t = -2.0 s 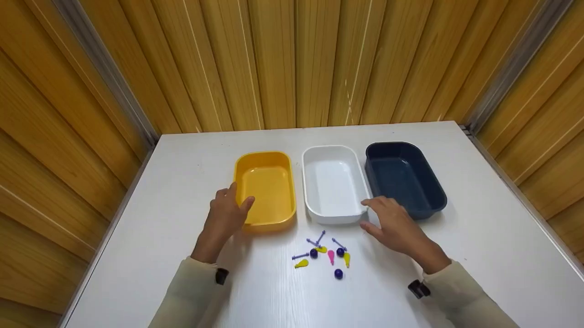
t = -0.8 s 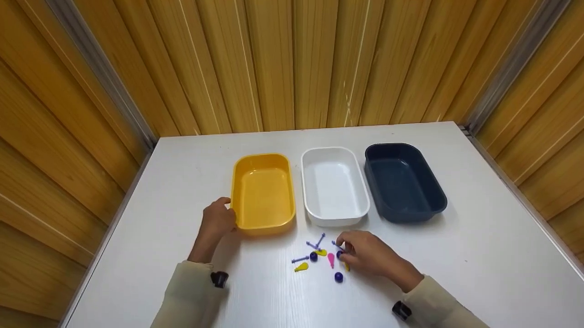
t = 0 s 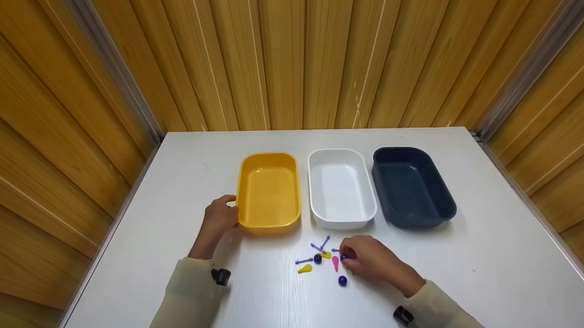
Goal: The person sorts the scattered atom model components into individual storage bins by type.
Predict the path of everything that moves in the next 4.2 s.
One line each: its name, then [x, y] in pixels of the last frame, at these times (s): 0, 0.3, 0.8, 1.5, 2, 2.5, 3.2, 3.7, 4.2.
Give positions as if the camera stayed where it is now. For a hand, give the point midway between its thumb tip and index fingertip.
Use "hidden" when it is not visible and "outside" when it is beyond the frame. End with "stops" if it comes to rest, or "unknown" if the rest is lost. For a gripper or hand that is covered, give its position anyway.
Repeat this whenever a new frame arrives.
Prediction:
purple atom ball: [343, 258] [343, 255] [337, 242] [312, 228] [297, 216] [294, 211] [285, 180] stops
right hand: [348, 262] [347, 259] [340, 247] [316, 233] [301, 221] [297, 216] [305, 227] [313, 240] [317, 251]

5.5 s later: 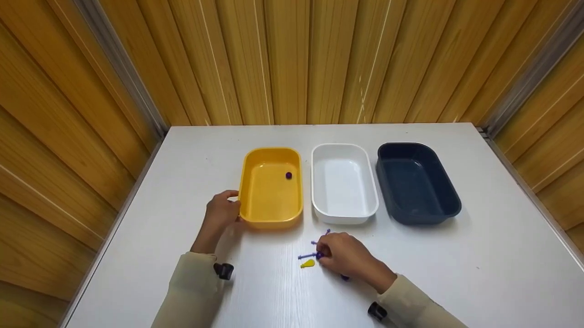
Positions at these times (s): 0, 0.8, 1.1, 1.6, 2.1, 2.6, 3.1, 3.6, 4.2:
purple atom ball: [318, 255] [315, 246] [312, 240] [305, 226] [299, 217] [294, 211] [259, 170] stops
right hand: [324, 260] [320, 252] [317, 244] [309, 232] [304, 222] [299, 216] [303, 218] [316, 230] [326, 245]

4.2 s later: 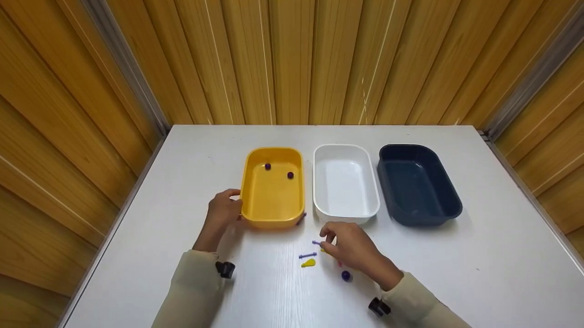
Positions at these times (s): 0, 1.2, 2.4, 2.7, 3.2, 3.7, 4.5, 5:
purple atom ball: [346, 275] [345, 274] [343, 273] [337, 265] [327, 251] [316, 236] [297, 215] [293, 208]
right hand: [327, 244] [345, 277] [344, 280] [339, 271] [331, 256] [319, 239] [302, 219] [298, 213]

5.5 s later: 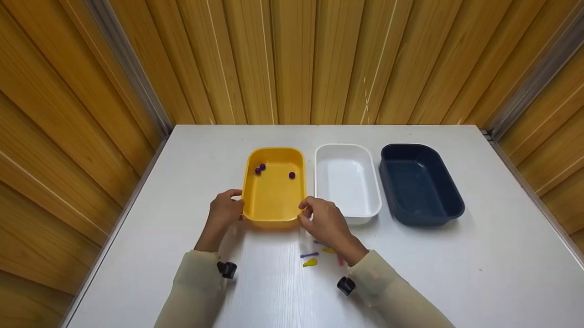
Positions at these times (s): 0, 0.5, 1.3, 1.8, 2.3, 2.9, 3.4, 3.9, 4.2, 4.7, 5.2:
purple bond stick: [304, 219] [304, 219] [304, 219] [304, 219] [310, 233] [310, 233] [310, 236] [316, 230] [320, 231] [329, 235] [336, 232]
left hand: [248, 199] [249, 199] [249, 200] [247, 199] [247, 200] [247, 199] [248, 193] [256, 191] [262, 191] [276, 192] [294, 193]
right hand: [305, 215] [310, 224] [313, 227] [312, 228] [315, 231] [322, 235] [321, 240] [326, 237] [330, 238] [339, 242] [346, 238]

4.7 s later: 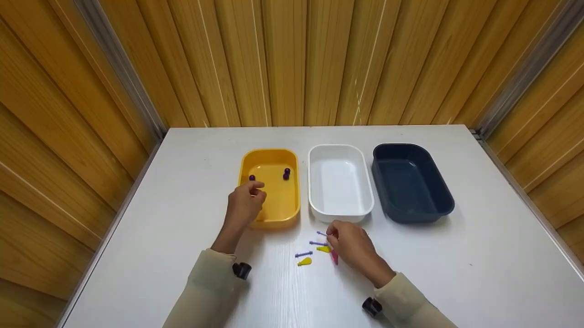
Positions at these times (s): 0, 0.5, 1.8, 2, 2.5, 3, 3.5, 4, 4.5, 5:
purple bond stick: [323, 234] [329, 231] [340, 215] [342, 214] [347, 206] [351, 202] [353, 200] [321, 196] stops
left hand: [270, 192] [288, 194] [315, 198] stops
right hand: [333, 241] [340, 237] [351, 225] [354, 223] [362, 217] [366, 214] [366, 210] [367, 213] [364, 225] [358, 237]

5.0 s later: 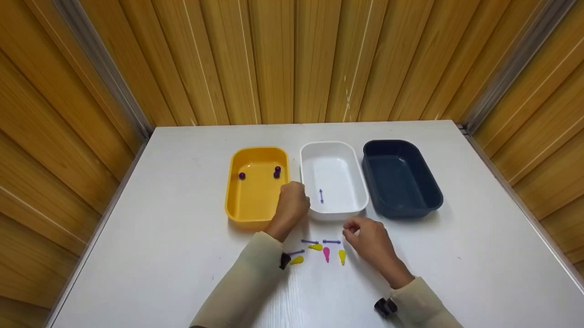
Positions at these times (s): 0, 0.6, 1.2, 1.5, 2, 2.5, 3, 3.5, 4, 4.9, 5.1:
purple bond stick: [331, 241] [331, 242] [331, 242] [331, 242] [333, 238] [336, 233] [341, 220] [344, 211] [341, 188] stops
right hand: [351, 234] [342, 245] [343, 247] [344, 247] [345, 245] [349, 238] [355, 226] [357, 216] [360, 214] [348, 228] [344, 232]

